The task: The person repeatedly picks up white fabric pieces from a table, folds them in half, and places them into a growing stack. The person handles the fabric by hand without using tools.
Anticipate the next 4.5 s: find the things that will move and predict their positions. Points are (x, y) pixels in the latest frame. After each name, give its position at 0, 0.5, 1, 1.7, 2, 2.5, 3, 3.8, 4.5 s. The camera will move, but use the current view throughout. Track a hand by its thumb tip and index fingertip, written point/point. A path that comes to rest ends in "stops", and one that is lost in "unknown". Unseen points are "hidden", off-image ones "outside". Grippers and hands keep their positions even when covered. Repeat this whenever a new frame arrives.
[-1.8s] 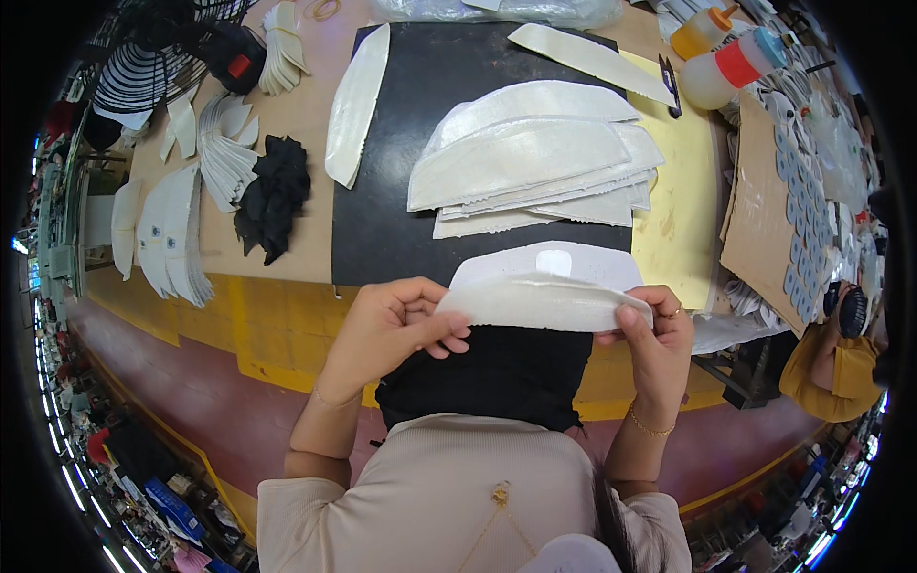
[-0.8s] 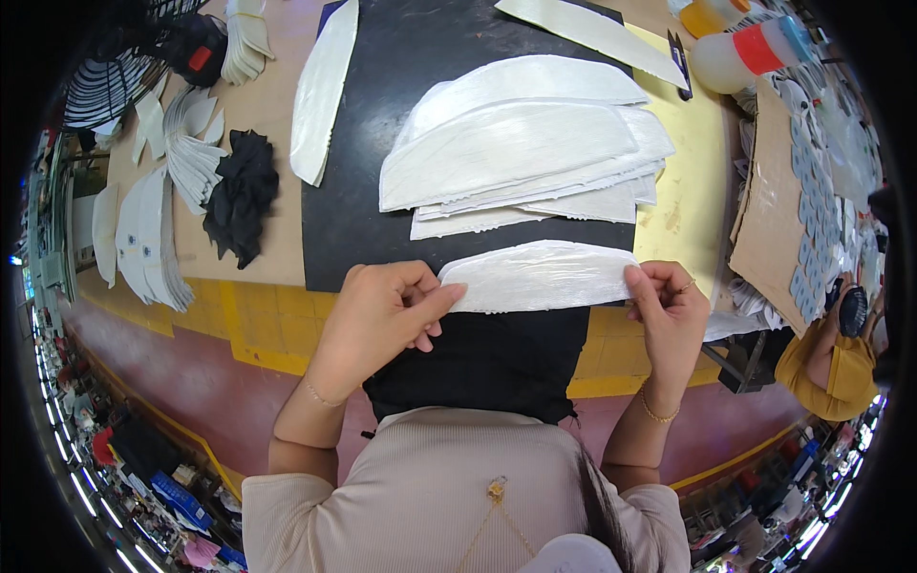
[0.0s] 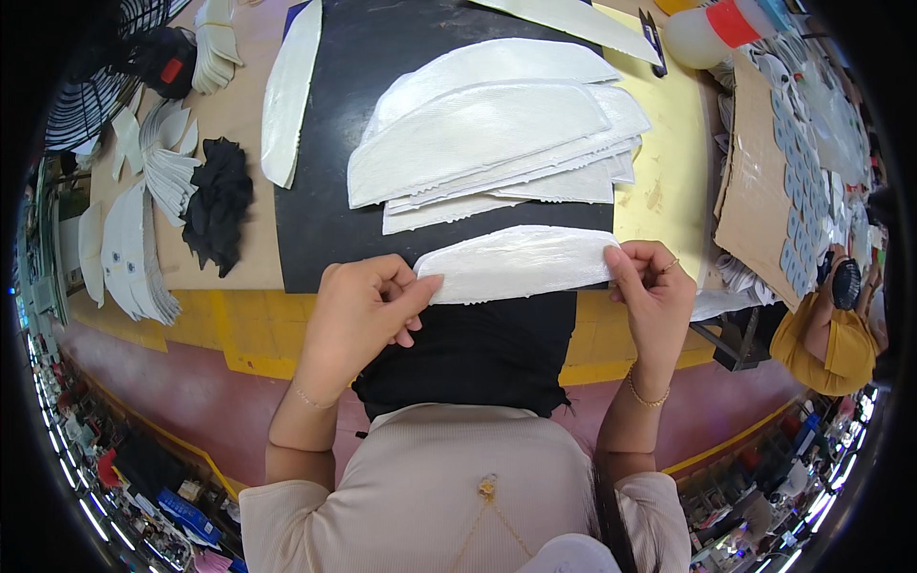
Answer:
glossy white curved fabric piece: (516, 265) (513, 264) (513, 261) (513, 261) (518, 255) (495, 84) stops
cream curved fabric strip: (289, 92) (289, 92) (289, 92) (289, 92) (289, 92) (306, 93) (407, 357) (462, 351) (472, 330)
left hand: (437, 279)/(416, 303) (434, 279)/(413, 304) (404, 289)/(379, 259) (391, 317)/(354, 246) (281, 184)/(249, 151) (302, 59)/(269, 36) (430, 328)/(413, 204) (518, 363)/(495, 243) (511, 343)/(504, 260)
right hand: (610, 251)/(612, 254) (605, 249)/(609, 254) (579, 284)/(612, 237) (605, 271)/(629, 224) (617, 264)/(627, 269) (647, 113)/(692, 74) (471, 281)/(472, 201) (533, 312)/(525, 245) (522, 290)/(517, 267)

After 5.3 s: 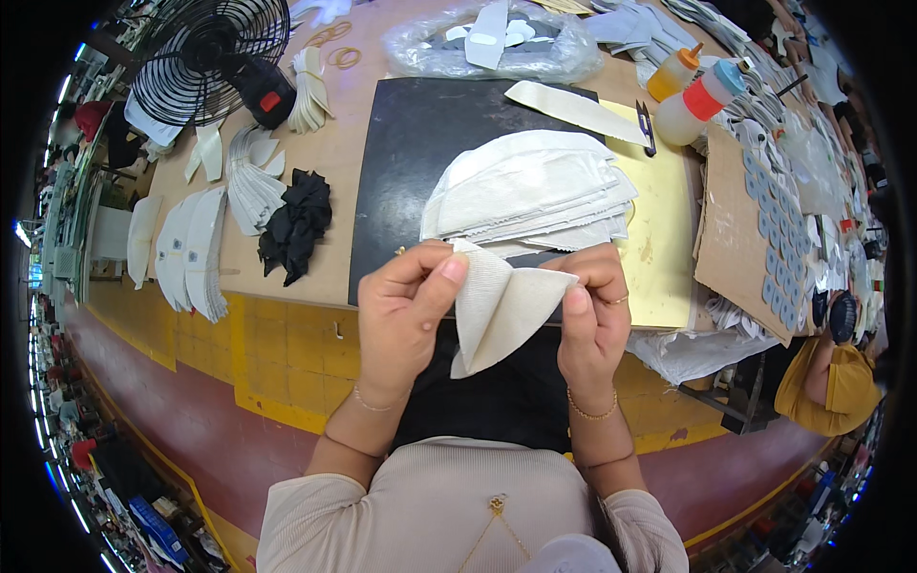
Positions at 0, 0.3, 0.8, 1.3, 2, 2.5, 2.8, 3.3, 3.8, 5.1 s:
cream curved fabric strip: (480, 301) (509, 300) (515, 313) (519, 309) (493, 311) (494, 310) (489, 352) (509, 365) (480, 342) (508, 419)
cream curved fabric strip: (527, 308) (542, 303) (547, 327) (558, 308) (523, 300) (532, 293) (527, 333) (544, 333) (526, 336) (546, 420)
left hand: (460, 261)/(472, 264) (497, 293)/(500, 286) (539, 330)/(526, 294) (531, 327)/(528, 311) (521, 327)/(520, 321) (528, 344)/(530, 323) (523, 376)/(525, 364) (533, 385)/(531, 370) (517, 348)/(524, 330) (519, 368)/(499, 362)
right hand: (556, 293)/(550, 281) (518, 306)/(532, 274) (521, 284)/(532, 266) (531, 266)/(542, 245) (529, 341)/(551, 289) (522, 308)/(543, 316) (527, 336)/(545, 338) (540, 343)/(570, 347) (522, 345)/(548, 348) (533, 384)/(565, 367)

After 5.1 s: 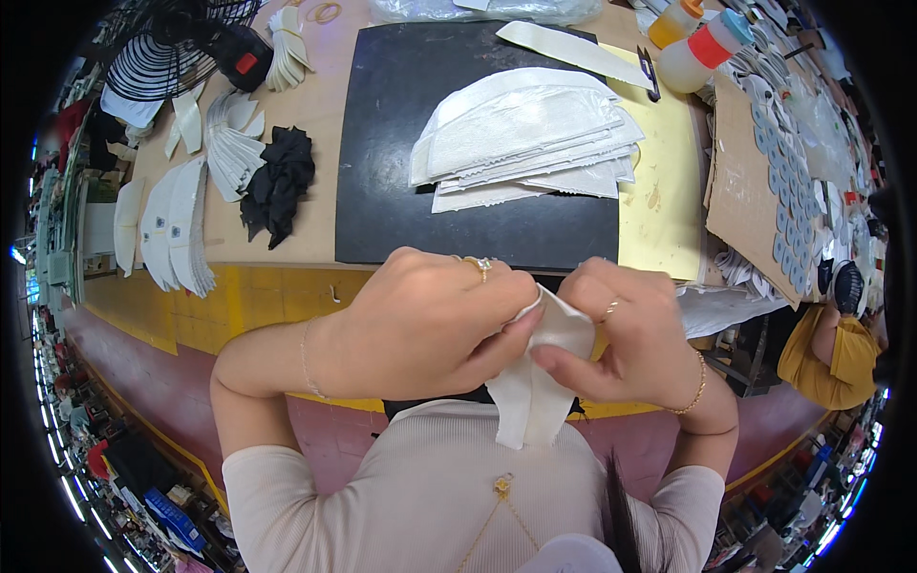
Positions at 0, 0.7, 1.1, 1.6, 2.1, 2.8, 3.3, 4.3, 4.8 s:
cream curved fabric strip: (513, 380) (517, 354) (515, 376) (493, 333) (477, 273) (499, 269) (527, 259) (526, 237) (502, 207)
cream curved fabric strip: (556, 380) (577, 358) (573, 373) (644, 322) (650, 289) (565, 290) (561, 313) (569, 306) (591, 292)
left hand: (524, 320)/(501, 314) (535, 302)/(498, 320) (549, 330)/(505, 330) (472, 276)/(452, 301) (465, 220)/(460, 202) (531, 234)/(491, 204) (517, 250)/(508, 256) (506, 230)/(500, 214) (486, 218)/(496, 177)
right hand: (540, 339)/(575, 320) (560, 285)/(584, 305) (556, 284)/(603, 308) (728, 246)/(705, 242) (715, 222)/(672, 235) (524, 264)/(532, 233) (553, 243)/(565, 255) (549, 232)/(553, 232) (632, 197)/(591, 180)

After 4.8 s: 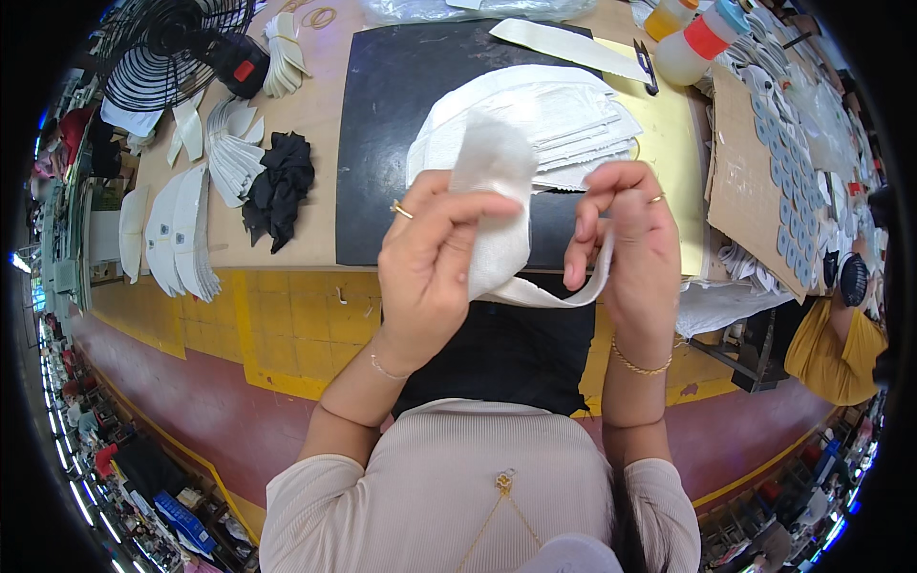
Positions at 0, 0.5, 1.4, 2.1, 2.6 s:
cream curved fabric strip: (494, 208) (422, 192) (398, 216) (283, 169) hidden
cream curved fabric strip: (587, 291) (597, 257) (625, 220) (739, 245) (721, 239)
left hand: (479, 219)/(488, 177) (463, 208)/(428, 153) (498, 277)/(467, 198) (345, 200)/(291, 115) (321, 124)/(344, 66)
right hand: (627, 193)/(585, 177) (632, 275)/(581, 193) (548, 252)/(538, 248) (709, 245)/(707, 234) (684, 253)/(679, 245)

